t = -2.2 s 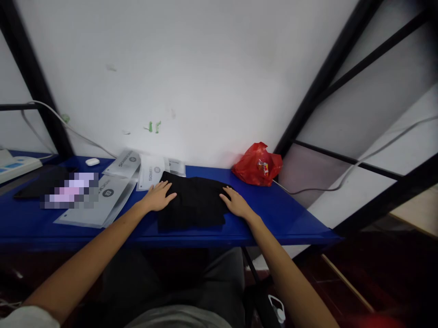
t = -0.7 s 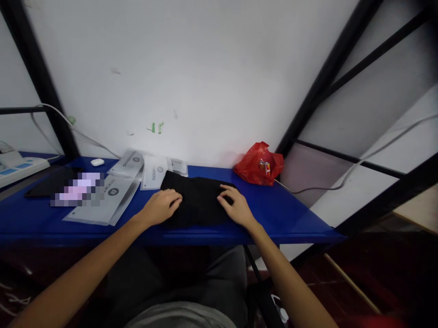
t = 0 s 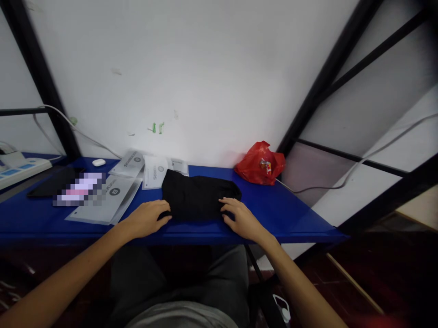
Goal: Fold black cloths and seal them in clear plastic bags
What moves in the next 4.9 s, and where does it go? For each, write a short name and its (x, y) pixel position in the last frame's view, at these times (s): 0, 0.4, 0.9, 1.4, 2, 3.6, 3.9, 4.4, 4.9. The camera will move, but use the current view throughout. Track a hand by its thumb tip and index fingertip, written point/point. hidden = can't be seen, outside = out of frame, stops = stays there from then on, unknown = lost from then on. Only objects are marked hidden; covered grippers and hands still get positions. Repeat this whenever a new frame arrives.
black cloth: (198, 197) (197, 197) (196, 195) (198, 196) (197, 193) (186, 195) (188, 195) (202, 198) (189, 196)
left hand: (168, 216)/(171, 216) (169, 195)/(167, 198) (170, 196)/(173, 191) (163, 206)/(169, 207) (170, 183)/(171, 184) (155, 174)/(152, 173) (167, 173)/(164, 173) (192, 200)/(194, 195) (174, 189)/(169, 190)
right hand: (225, 217)/(219, 214) (221, 202)/(220, 207) (216, 201)/(215, 193) (225, 214)/(216, 208) (222, 189)/(217, 186) (222, 192)/(219, 189) (221, 195)/(219, 193) (216, 194)/(213, 188) (193, 197)/(189, 195)

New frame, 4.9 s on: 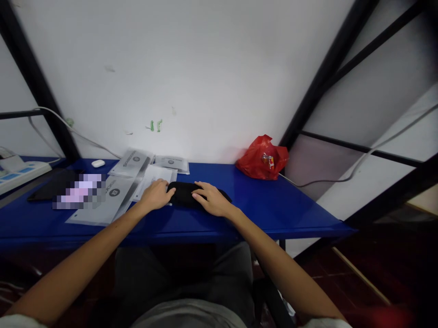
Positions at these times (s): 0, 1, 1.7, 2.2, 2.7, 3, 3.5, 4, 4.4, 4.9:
black cloth: (190, 194) (189, 195) (201, 192) (192, 193) (226, 190) (239, 194) (239, 194) (239, 194) (230, 192) (223, 193)
frosted plastic bag with logo: (157, 177) (157, 177) (157, 177) (157, 181) (175, 183) (187, 185) (189, 182) (184, 186) stops
left hand: (175, 188)/(170, 189) (174, 178)/(174, 172) (192, 195)/(194, 190) (174, 195)/(166, 193) unknown
right hand: (194, 195)/(190, 193) (228, 195)/(226, 191) (224, 191)/(221, 186) (184, 200)/(182, 188) (221, 195)/(222, 186) (214, 197)/(212, 190) (189, 199)/(181, 191) (202, 195)/(198, 192) (229, 201)/(233, 196) (235, 206)/(225, 188)

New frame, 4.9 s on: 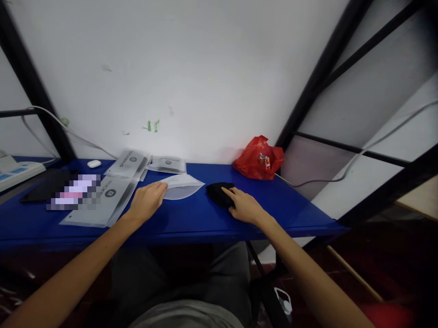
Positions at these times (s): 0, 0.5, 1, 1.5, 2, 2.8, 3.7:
black cloth: (220, 193) (218, 193) (216, 190) (220, 190) (189, 202) (186, 200) (184, 194)
frosted plastic bag with logo: (181, 186) (182, 186) (183, 185) (179, 186) (185, 183) (173, 178) (172, 178)
left hand: (164, 188)/(164, 192) (167, 189)/(166, 192) (168, 189)/(168, 191) (161, 190)/(165, 191) (175, 189)/(176, 193) (187, 191)/(192, 197) (173, 193)/(177, 193)
right hand: (232, 206)/(222, 188) (224, 202)/(219, 187) (224, 197)/(214, 184) (233, 200)/(216, 185) (207, 210)/(187, 199) (190, 199)/(180, 195) (185, 191)/(175, 182)

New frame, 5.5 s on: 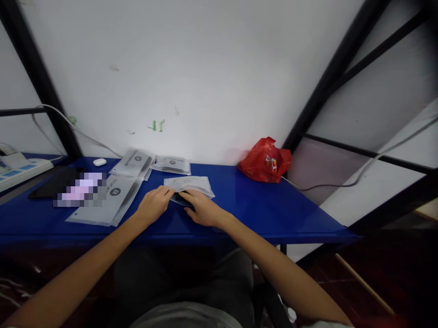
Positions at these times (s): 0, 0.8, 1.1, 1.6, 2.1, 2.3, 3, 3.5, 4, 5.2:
black cloth: (182, 197) (187, 197) (188, 199) (192, 201) hidden hidden hidden hidden hidden hidden
frosted plastic bag with logo: (190, 186) (187, 189) (186, 190) (190, 193) (184, 187) (182, 188) (179, 189) (185, 192) (186, 194) (179, 197)
left hand: (169, 195)/(174, 194) (164, 197)/(166, 200) (170, 200)/(167, 199) (167, 204)/(171, 204) (177, 195)/(181, 198) (178, 197)/(181, 199) (176, 201)/(181, 203) (169, 203)/(176, 206) (173, 205)/(176, 205) (166, 202)/(174, 204)
right hand: (187, 206)/(177, 194) (202, 202)/(198, 193) (203, 203)/(200, 194) (213, 205)/(211, 205) (191, 205)/(186, 201) (191, 203)/(187, 203) (184, 205)/(179, 202) (192, 206)/(188, 206) (193, 205)/(190, 206) (184, 209)/(184, 205)

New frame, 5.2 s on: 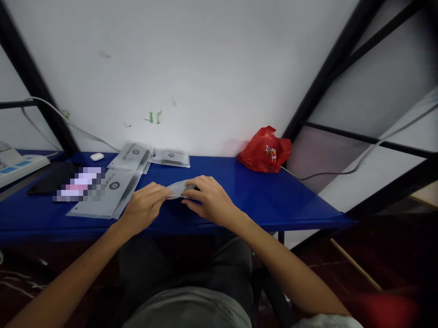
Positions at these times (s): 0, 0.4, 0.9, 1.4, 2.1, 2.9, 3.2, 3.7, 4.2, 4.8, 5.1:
frosted plastic bag with logo: (179, 189) (179, 191) (181, 190) (185, 186) (188, 182) (188, 181) (186, 182) (144, 170) (104, 183) (114, 187) (111, 192)
left hand: (166, 194)/(174, 196) (165, 196)/(174, 197) (172, 199)/(178, 200) (156, 191)/(167, 191) (162, 193)/(160, 187) (164, 186)/(164, 189) (163, 185)/(163, 190) (124, 184)/(127, 186) (101, 198)/(102, 206) (133, 172)/(124, 165) (135, 175)/(126, 170)
right hand: (184, 200)/(184, 196) (184, 198)/(181, 198) (188, 200)/(185, 203) (206, 191)/(204, 194) (216, 192)/(214, 187) (209, 190)/(209, 192) (210, 189)/(209, 192) (180, 167)/(176, 169) (137, 161)/(133, 163) (151, 158)/(148, 154) (166, 166)/(167, 157)

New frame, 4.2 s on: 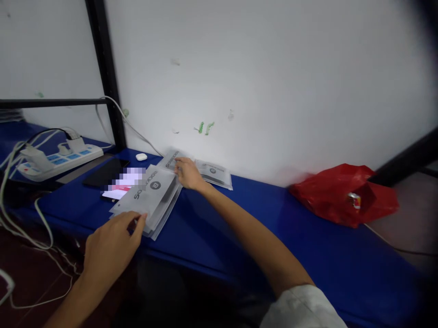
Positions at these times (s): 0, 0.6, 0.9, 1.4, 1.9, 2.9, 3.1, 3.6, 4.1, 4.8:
frosted plastic bag with logo: (147, 194) (154, 198) (149, 203) (150, 203) (145, 201) stops
frosted plastic bag with logo: (214, 173) (214, 173) (208, 171) (211, 174) (223, 200) (237, 221) (239, 220) (240, 220) (249, 224) (261, 247)
left hand: (143, 215)/(141, 221) (173, 185)/(164, 174) (174, 189)/(165, 178) (173, 189)/(164, 178) (217, 217)/(221, 213) (235, 234)/(241, 230) (253, 244)/(250, 242) (249, 238)/(246, 238) (214, 216)/(216, 218) (241, 234)/(249, 231)
right hand: (179, 172)/(174, 174) (192, 171)/(190, 166) (204, 182)/(206, 172) (215, 186)/(211, 184) (230, 216)/(227, 218) (257, 242)/(251, 242) (260, 243)/(252, 243) (266, 246)/(256, 244) (284, 241)/(271, 238) (270, 222)/(267, 221)

